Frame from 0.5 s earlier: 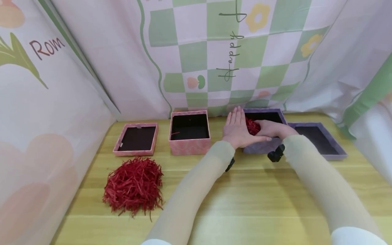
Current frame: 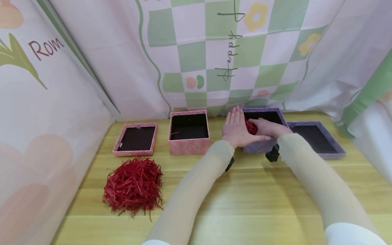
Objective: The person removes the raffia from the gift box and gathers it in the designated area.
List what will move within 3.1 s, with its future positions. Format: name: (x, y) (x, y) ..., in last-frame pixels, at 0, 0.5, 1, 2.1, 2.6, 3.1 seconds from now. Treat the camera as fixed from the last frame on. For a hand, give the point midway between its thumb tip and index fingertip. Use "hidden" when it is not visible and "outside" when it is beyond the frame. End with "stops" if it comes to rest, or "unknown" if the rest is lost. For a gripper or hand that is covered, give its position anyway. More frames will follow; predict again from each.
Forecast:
red raffia bunch: (252, 127) (258, 123) (265, 119) (294, 130) (278, 172) (277, 175)

